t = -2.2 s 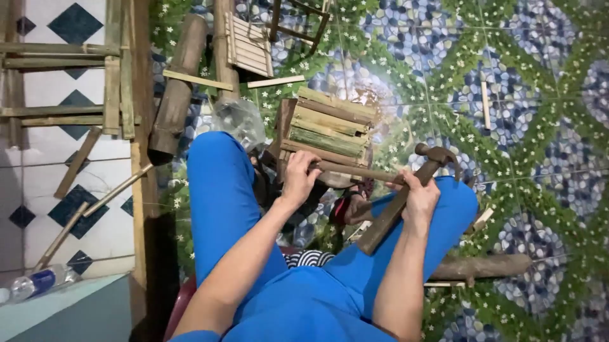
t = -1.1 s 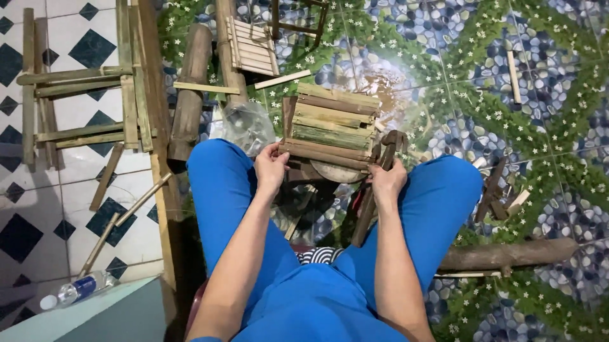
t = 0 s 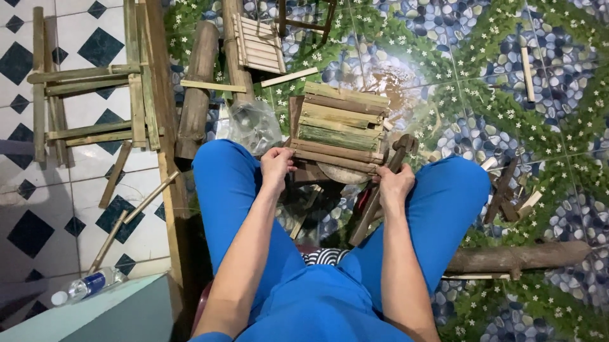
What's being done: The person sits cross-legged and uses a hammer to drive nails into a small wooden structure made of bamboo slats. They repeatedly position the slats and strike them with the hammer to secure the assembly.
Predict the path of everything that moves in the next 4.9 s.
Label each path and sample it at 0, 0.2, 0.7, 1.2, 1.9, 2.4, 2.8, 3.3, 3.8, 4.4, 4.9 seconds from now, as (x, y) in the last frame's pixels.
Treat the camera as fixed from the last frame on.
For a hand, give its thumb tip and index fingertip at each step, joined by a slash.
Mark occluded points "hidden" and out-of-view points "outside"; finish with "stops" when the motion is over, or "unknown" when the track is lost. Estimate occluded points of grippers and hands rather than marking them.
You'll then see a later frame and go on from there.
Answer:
claw hammer with wooden handle: (383, 187) (381, 189) (385, 189) (399, 193) (403, 200) (426, 208) (403, 214) (396, 214) (400, 216) (401, 206) (397, 201)
left hand: (291, 152)/(292, 154) (291, 151)/(291, 149) (289, 153)/(288, 151) (275, 147)/(273, 147) (371, 168)/(369, 157) (377, 166)/(372, 160) (371, 166)/(367, 164) (369, 164)/(365, 165) (371, 166)/(366, 166) stops
right hand: (380, 169)/(388, 166) (383, 170)/(392, 168) (380, 169)/(392, 167) (405, 164)/(415, 169) (403, 172)/(400, 178) (423, 180)/(421, 185) (391, 193)/(392, 191) (381, 191)/(387, 184) (386, 193)/(393, 188) (382, 184)/(393, 178) (380, 179)/(388, 195)

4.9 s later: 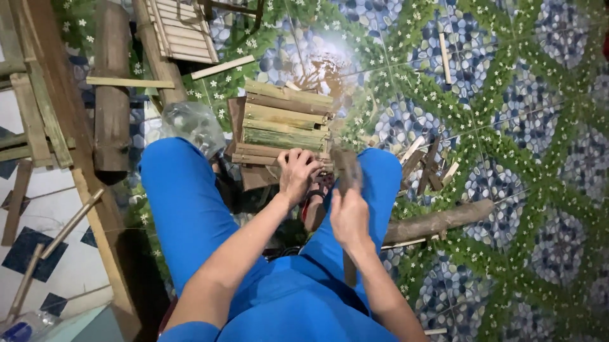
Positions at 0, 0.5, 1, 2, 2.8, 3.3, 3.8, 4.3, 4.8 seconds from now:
claw hammer with wooden handle: (347, 208) (347, 220) (348, 215) (345, 219) (333, 193) (332, 194) (323, 198) (336, 189) (336, 187)
brown bamboo slat: (276, 161) (277, 163) (277, 162) (276, 161) (286, 165) (289, 167) (292, 164) (302, 162) (305, 160)
left hand: (319, 173)/(316, 170) (318, 172)/(315, 170) (316, 171)/(315, 170) (313, 170)/(312, 169) (245, 146)/(242, 145) (241, 145)/(244, 151) (248, 141)/(249, 151) (259, 161)/(258, 165) (260, 170)/(262, 166)
right hand: (330, 190)/(338, 203) (332, 200)/(339, 198) (336, 196)/(344, 190) (328, 202)/(336, 199) (330, 175)/(337, 166) (315, 184)/(330, 166) (318, 177)/(333, 171) (335, 173)/(347, 166) (336, 172)/(347, 165)

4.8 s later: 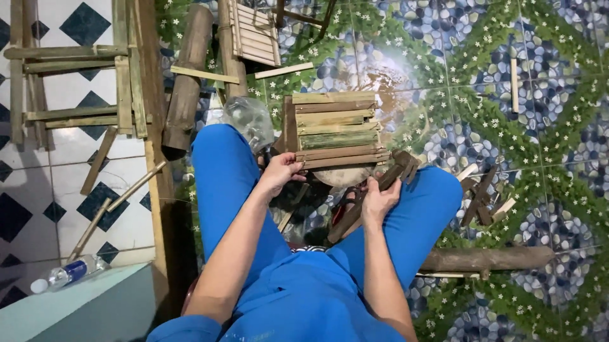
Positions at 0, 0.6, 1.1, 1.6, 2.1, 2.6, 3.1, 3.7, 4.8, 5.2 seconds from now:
claw hammer with wooden handle: (371, 193) (369, 192) (360, 203) (355, 210) (356, 213) (355, 215) (355, 215) (353, 216) (351, 214) (349, 217)
brown bamboo slat: (344, 161) (350, 161) (356, 157) stops
left hand: (301, 163)/(303, 160) (320, 172)/(315, 167) (313, 171)/(313, 167) (319, 173)/(320, 174) (322, 172)/(326, 164) (326, 173)/(327, 169) (326, 171)/(328, 173) (325, 172)/(317, 156) (317, 159)/(314, 157) (324, 174)/(320, 157)
right hand: (374, 179)/(387, 173) (370, 178)/(390, 165) (348, 180)/(348, 185) (342, 192)/(350, 172) (346, 191)/(347, 190) (344, 194)/(355, 185) (345, 194)/(354, 183) (343, 193)/(350, 182) (344, 195)/(346, 197) (342, 196)/(344, 199)

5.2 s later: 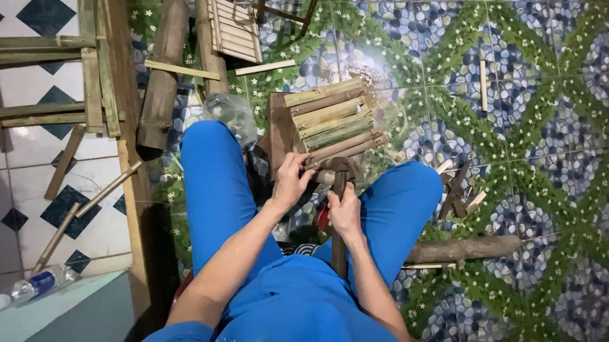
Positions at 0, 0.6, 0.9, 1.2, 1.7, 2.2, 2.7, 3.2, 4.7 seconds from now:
left hand: (312, 171)/(309, 154) (316, 168)/(314, 165) (315, 168)/(310, 172) (317, 169)/(310, 174) (316, 170)/(310, 172) (307, 163)/(301, 159) (323, 169)/(317, 165) (322, 167)/(320, 170) (308, 159)/(304, 160)
right hand: (332, 192)/(334, 195) (333, 192)/(336, 193) (326, 191)/(333, 180) (334, 189)/(340, 172) (331, 190)/(337, 188) (338, 190)/(344, 192) (337, 190)/(338, 192) (333, 192)/(334, 194) (319, 182)/(326, 175)

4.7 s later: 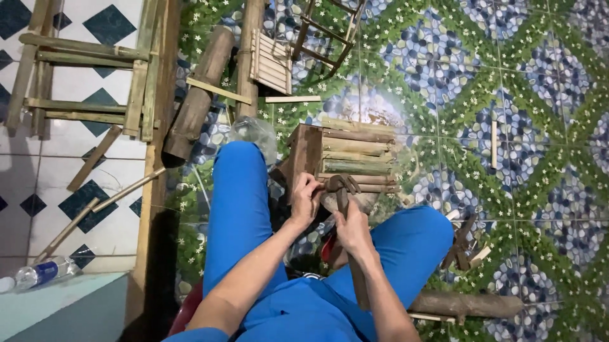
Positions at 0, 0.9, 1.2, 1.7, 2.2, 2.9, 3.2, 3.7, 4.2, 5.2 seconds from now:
claw hammer with wooden handle: (351, 236) (353, 235) (354, 236) (353, 237) (350, 242) (366, 249) (366, 247) (386, 232) (383, 215) (384, 218)
left hand: (326, 188)/(322, 188) (323, 189)/(319, 190) (323, 191)/(319, 193) (326, 188)/(322, 190) (325, 189)/(323, 191) (326, 190)/(323, 187) (326, 190)/(323, 185) (327, 185)/(325, 180) (325, 180)/(313, 169) (321, 167)/(322, 167)
right hand: (337, 210)/(343, 205) (336, 210)/(345, 207) (335, 210)/(343, 213) (341, 213)/(348, 210) (333, 214)/(341, 213) (361, 214)/(360, 224) (357, 219)/(356, 228) (382, 208)/(393, 204) (391, 197)/(397, 193) (387, 199)/(393, 198)

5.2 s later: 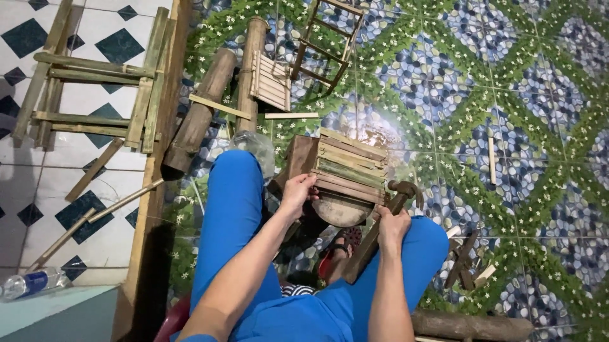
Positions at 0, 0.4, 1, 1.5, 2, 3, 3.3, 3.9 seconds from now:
claw hammer with wooden handle: (379, 229) (378, 228) (381, 236) (383, 233) (365, 250) (357, 245) (355, 245) (351, 252)
brown bamboo slat: (346, 192) (345, 191) (347, 203) (352, 204) stops
left hand: (315, 177)/(316, 178) (312, 175)/(312, 176) (311, 190)/(310, 187) (317, 200)/(314, 191) (318, 207)/(320, 198) (320, 205)/(316, 200) stops
right hand: (381, 210)/(387, 209) (379, 208)/(385, 205) (381, 217)/(385, 215) (388, 213)/(392, 211) (356, 225)/(370, 215) (334, 223)/(346, 221) (337, 221)/(351, 207) (339, 225)/(347, 222)

